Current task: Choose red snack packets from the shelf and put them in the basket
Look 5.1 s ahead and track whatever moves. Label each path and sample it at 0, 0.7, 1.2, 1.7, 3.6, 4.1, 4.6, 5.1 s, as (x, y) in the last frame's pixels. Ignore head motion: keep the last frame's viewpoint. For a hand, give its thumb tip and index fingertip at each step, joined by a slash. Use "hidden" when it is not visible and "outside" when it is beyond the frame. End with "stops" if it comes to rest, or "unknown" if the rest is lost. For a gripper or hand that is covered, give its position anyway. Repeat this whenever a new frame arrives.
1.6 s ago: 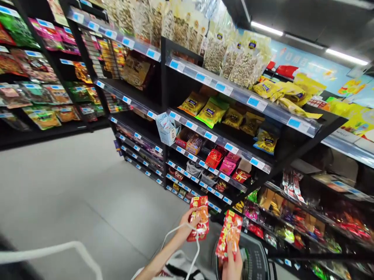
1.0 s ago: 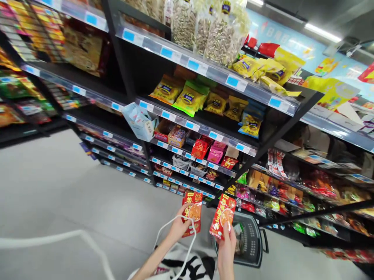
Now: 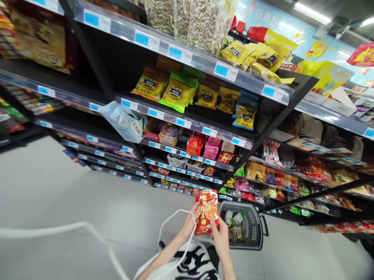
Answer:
red snack packet with yellow lettering: (207, 212) (205, 219) (236, 215) (244, 215) (211, 237) (202, 228) (193, 221) (186, 225)
left hand: (202, 206)/(202, 202) (204, 216)/(203, 201) unknown
right hand: (210, 218)/(209, 225) (209, 225)/(209, 225) (241, 220)/(240, 218) (250, 222)/(249, 219) (221, 225)/(222, 227) (239, 186)/(239, 180) (235, 153)/(233, 147) (228, 150)/(228, 150)

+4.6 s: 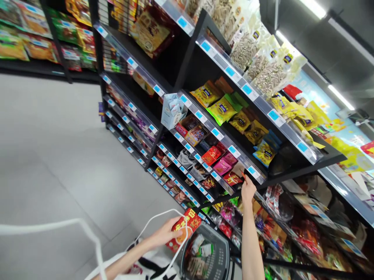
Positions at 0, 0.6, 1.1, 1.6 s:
red snack packet with yellow lettering: (185, 229) (177, 229) (188, 227) (198, 226)
right hand: (246, 181)/(245, 175) (240, 176)/(239, 176) unknown

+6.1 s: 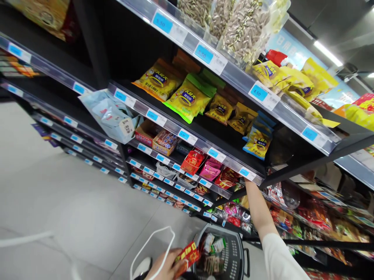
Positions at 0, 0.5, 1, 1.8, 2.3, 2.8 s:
red snack packet with yellow lettering: (187, 257) (183, 258) (193, 259) (211, 260) (239, 273) outside

